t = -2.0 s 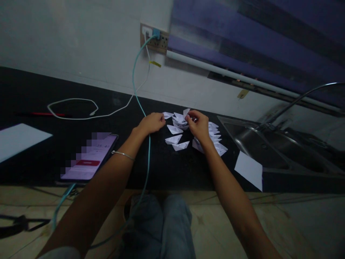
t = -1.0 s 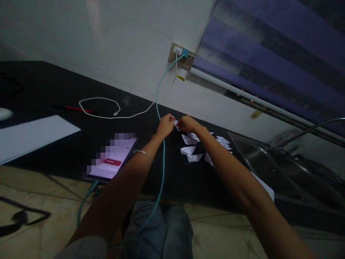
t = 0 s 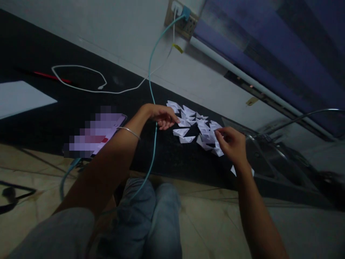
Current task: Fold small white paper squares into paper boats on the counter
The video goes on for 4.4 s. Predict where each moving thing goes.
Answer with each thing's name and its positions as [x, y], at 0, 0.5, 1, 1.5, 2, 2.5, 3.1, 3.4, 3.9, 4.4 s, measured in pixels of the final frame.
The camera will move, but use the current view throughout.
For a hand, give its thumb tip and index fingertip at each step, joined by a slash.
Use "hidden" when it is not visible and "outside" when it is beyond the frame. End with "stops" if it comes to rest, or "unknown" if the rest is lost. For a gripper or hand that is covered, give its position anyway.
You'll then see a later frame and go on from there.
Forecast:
white paper square: [235, 170] [244, 170] [248, 167] [240, 165] [260, 153] [191, 106] [191, 109] [191, 108] [195, 107] [197, 105]
left hand: [180, 125]/[170, 127] [182, 129]/[177, 132] [184, 107]/[178, 113] [183, 105]/[177, 112] [186, 100]/[181, 107] [179, 86]/[190, 102] [192, 105]/[193, 112] [196, 113]/[192, 112] [195, 110]/[193, 116] [196, 114]/[191, 117]
right hand: [217, 134]/[215, 134] [246, 185]/[243, 177] [262, 182]/[260, 176] [251, 182]/[247, 179] [289, 161]/[288, 149] [210, 91]/[205, 87] [204, 97]/[203, 93] [200, 97]/[197, 97] [201, 100]/[197, 107] [196, 104]/[192, 105]

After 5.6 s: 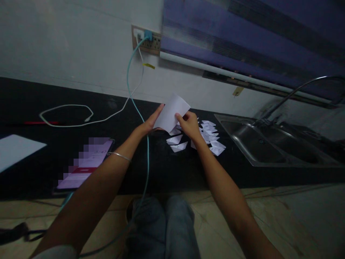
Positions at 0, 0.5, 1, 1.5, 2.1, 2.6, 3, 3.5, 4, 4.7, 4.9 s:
white paper square: [172, 114] [170, 108] [173, 114] [167, 126] [170, 123] [165, 118] [166, 117] [166, 116] [175, 110] [178, 108] [173, 112]
left hand: [169, 109]/[174, 108] [165, 109]/[167, 106] [161, 115]/[161, 111] [162, 108]/[168, 121] [173, 123]/[174, 123] [171, 117]/[170, 117] [170, 116]/[170, 115] [170, 116]/[170, 114] [171, 111]/[167, 119] [173, 113]/[166, 125] [173, 115]/[168, 125]
right hand: [176, 113]/[177, 118] [175, 113]/[174, 110] [178, 115]/[177, 109] [174, 120]/[171, 116] [185, 106]/[180, 105] [178, 111]/[175, 115] [174, 114]/[174, 121] [174, 113]/[175, 121] [185, 107]/[182, 114] [181, 110]/[181, 116] [177, 115]/[177, 118]

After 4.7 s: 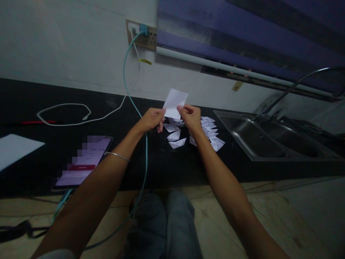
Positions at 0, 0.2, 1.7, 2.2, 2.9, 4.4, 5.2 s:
white paper square: [175, 104] [171, 108] [166, 114] [165, 115] [167, 114] [167, 113] [170, 116]
left hand: [170, 108]/[164, 121] [170, 111]/[166, 121] [162, 101]/[161, 114] [163, 102]/[160, 112] [163, 114]/[166, 110] [170, 111]/[167, 114] [171, 109]/[169, 117]
right hand: [178, 105]/[179, 112] [174, 110]/[174, 114] [171, 115]/[174, 122] [170, 116]/[175, 123] [173, 113]/[172, 112] [176, 109]/[174, 109] [172, 114]/[174, 116]

